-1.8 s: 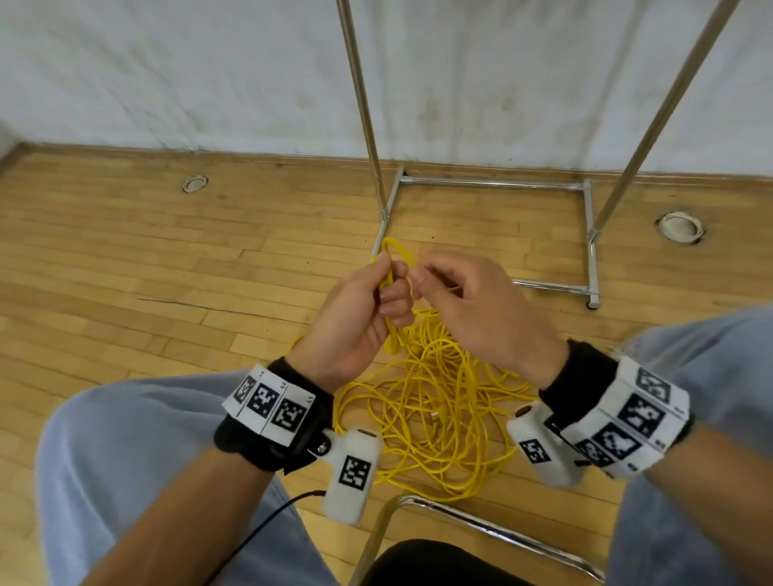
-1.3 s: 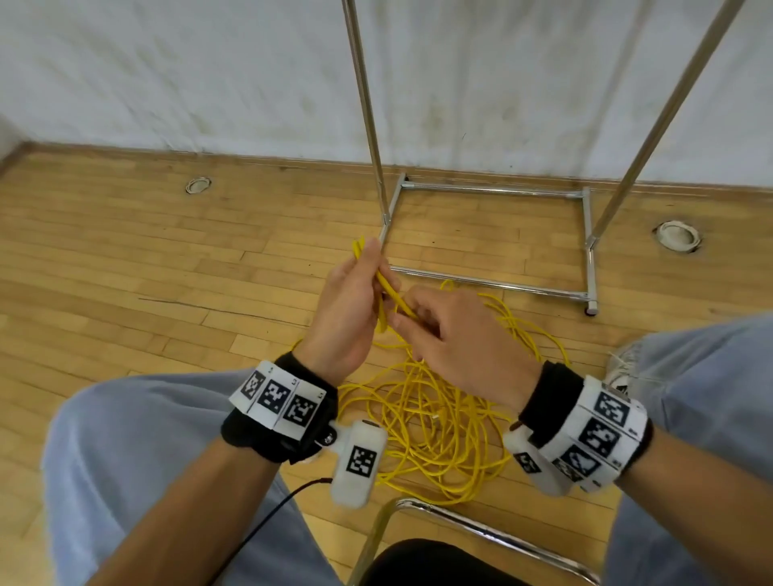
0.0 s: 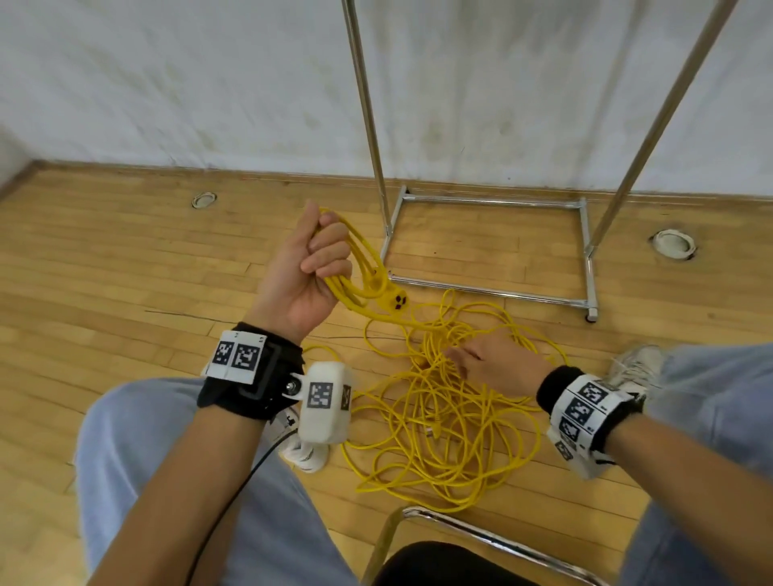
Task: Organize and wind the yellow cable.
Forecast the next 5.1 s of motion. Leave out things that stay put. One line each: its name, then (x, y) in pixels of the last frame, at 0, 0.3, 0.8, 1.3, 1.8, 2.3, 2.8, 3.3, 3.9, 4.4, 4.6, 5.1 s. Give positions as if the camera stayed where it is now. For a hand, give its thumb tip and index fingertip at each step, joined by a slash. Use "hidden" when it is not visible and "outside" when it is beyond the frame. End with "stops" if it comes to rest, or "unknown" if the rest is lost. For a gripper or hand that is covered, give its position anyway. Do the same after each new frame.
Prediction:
yellow extension cable: (435, 384) (428, 383) (430, 381) (435, 380) (425, 385) (416, 390) (430, 387) (438, 388) (443, 392) (430, 395) (426, 400) (431, 384)
left hand: (321, 207)/(335, 225) (297, 208)/(304, 224) (381, 242)/(377, 274) (334, 237)/(340, 259) (299, 226)/(308, 244) (272, 208)/(282, 227) (360, 241)/(362, 265) (412, 276)/(421, 297) (402, 278)/(428, 293) (344, 244)/(360, 252) (281, 222)/(300, 225) (294, 205)/(307, 216)
right hand: (445, 347)/(467, 379) (451, 338)/(475, 361) (460, 301)/(453, 303) (490, 190)/(503, 241) (436, 387)/(458, 380) (405, 353)/(445, 372) (446, 332)/(449, 330) (422, 294)/(400, 279) (419, 298)/(396, 293) (402, 315)/(396, 339) (406, 354)/(406, 388) (445, 321)/(472, 345)

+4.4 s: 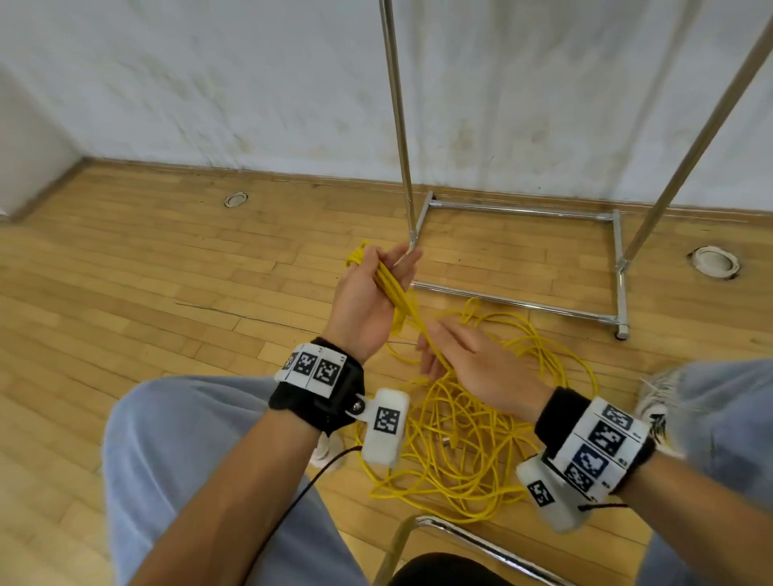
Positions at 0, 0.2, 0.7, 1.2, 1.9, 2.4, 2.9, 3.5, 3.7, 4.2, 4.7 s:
yellow extension cable: (453, 405) (447, 409) (453, 394) (472, 385) (470, 397) (458, 401) (451, 402) (443, 392) (455, 389) (463, 393) (461, 394)
left hand: (373, 250)/(389, 258) (313, 225)/(332, 229) (327, 209)/(339, 221) (382, 245)/(388, 261) (451, 282)/(466, 314) (424, 280)/(456, 285) (361, 224)/(377, 238) (294, 198)/(311, 215) (310, 203)/(326, 220) (377, 232)/(388, 253) (449, 274)/(465, 310)
right hand: (427, 323)/(420, 347) (430, 361)/(427, 396) (469, 330)/(496, 357) (513, 218)/(492, 244) (470, 268)/(462, 287) (450, 297)/(430, 279) (428, 341)/(435, 337) (461, 347)/(478, 376) (467, 275)/(469, 308) (463, 268)/(446, 294) (462, 277)/(463, 313)

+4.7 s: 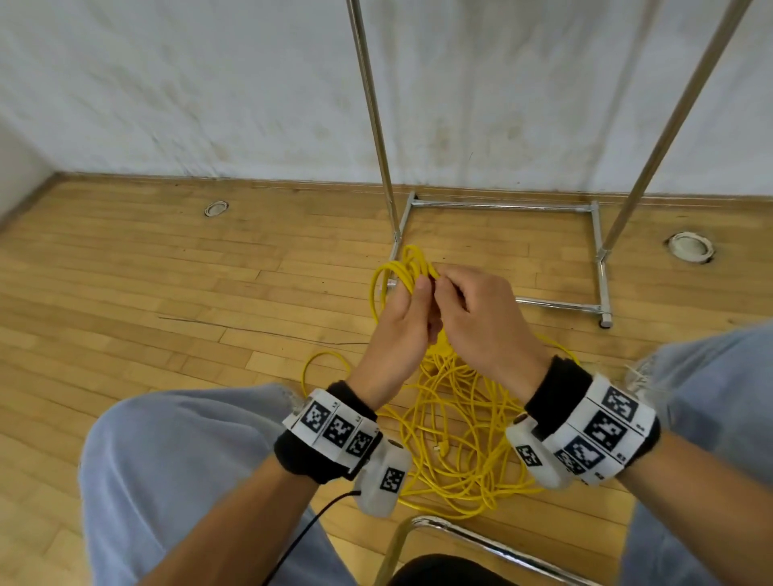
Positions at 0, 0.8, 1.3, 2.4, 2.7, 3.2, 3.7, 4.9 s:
yellow extension cable: (444, 394) (445, 402) (439, 402) (438, 403) (422, 397) (432, 390) (450, 384) (436, 400)
left hand: (426, 274)/(444, 309) (419, 289)/(453, 289) (385, 253)/(412, 263) (357, 226)/(342, 259) (263, 204)/(245, 241) (276, 200)/(265, 234) (391, 245)/(396, 281) (344, 227)/(360, 236)
right hand: (439, 276)/(442, 312) (430, 290)/(419, 280) (424, 297)/(434, 252) (402, 336)/(424, 269) (421, 369)/(448, 397) (449, 318)/(471, 349) (447, 250)/(438, 276) (401, 331)/(412, 352)

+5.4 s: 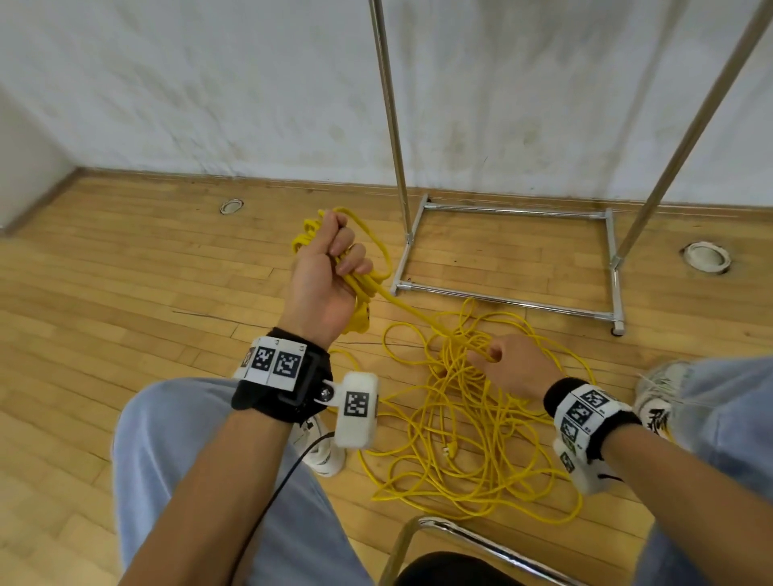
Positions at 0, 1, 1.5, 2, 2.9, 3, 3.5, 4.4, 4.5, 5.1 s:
yellow extension cable: (454, 391) (453, 390) (454, 389) (457, 388) (436, 409) (441, 402) (433, 391) (445, 393) stops
left hand: (329, 214)/(344, 222) (289, 213)/(303, 222) (342, 227)/(352, 240) (308, 238)/(320, 245) (353, 225)/(358, 235) (309, 209)/(316, 218) (298, 205)/(308, 218) (306, 205)/(319, 217) (312, 205)/(324, 218) (348, 215)/(358, 227)
right hand: (468, 352)/(503, 366) (477, 343)/(486, 379) (469, 317)/(448, 298) (491, 357)/(468, 328) (406, 359)/(438, 390) (427, 365)/(462, 388) (436, 425)/(449, 420) (475, 427)/(487, 401) (450, 422)/(450, 406) (437, 368)/(472, 387)

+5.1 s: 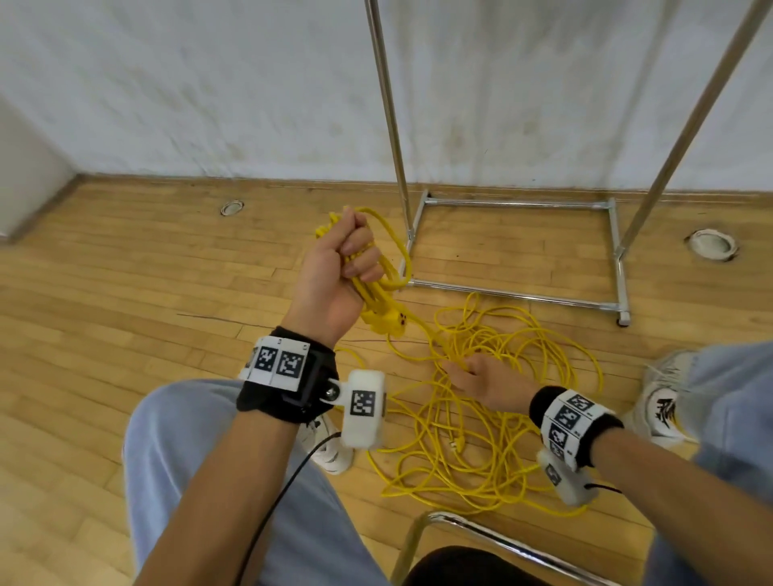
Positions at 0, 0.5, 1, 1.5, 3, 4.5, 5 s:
yellow extension cable: (452, 394) (455, 389) (467, 384) (467, 392) (459, 388) (458, 385) (474, 385)
left hand: (349, 212)/(360, 224) (359, 222)/(369, 234) (439, 272)/(442, 293) (417, 273)/(412, 284) (429, 257)/(457, 280) (307, 197)/(322, 221) (419, 252)/(420, 280)
right hand: (443, 363)/(479, 381) (460, 328)/(464, 340) (483, 272)/(472, 291) (439, 277)/(462, 325) (454, 276)/(448, 258) (470, 346)/(507, 380) (475, 282)/(456, 286)

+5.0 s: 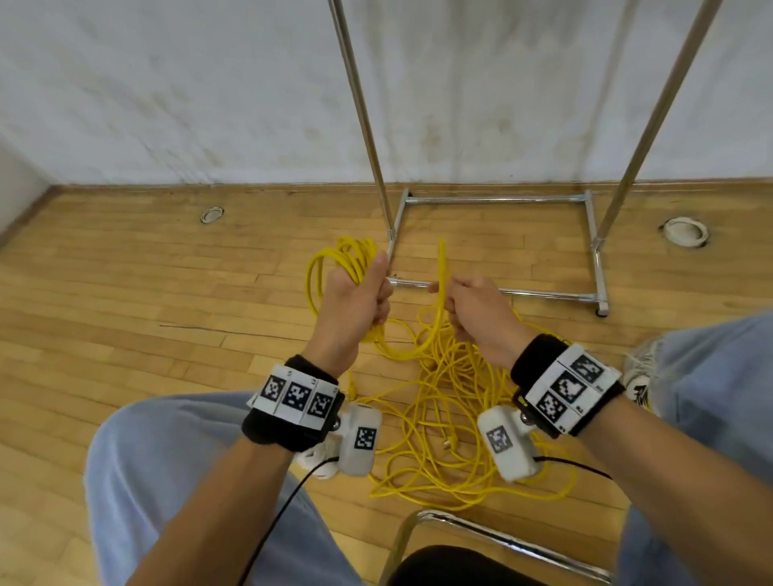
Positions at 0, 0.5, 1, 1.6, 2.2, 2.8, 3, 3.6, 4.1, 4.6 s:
yellow extension cable: (447, 384) (456, 384) (442, 409) (444, 391) (467, 389) (431, 424) (432, 399) (426, 393) (441, 359) (444, 379)
left hand: (385, 255)/(387, 283) (377, 261)/(382, 279) (330, 242)/(339, 262) (389, 268)/(388, 287) (451, 322)/(451, 342) (428, 292)/(432, 299) (389, 262)/(398, 272) (331, 186)/(326, 203) (380, 131)/(388, 145) (307, 182)/(316, 192)
right hand: (446, 281)/(428, 287) (472, 297)/(469, 302) (380, 368)/(406, 400) (434, 316)/(474, 353) (445, 268)/(444, 281) (393, 325)/(407, 290) (414, 303)/(433, 280) (390, 300)/(422, 340) (440, 262)/(477, 293) (474, 223)/(523, 252)

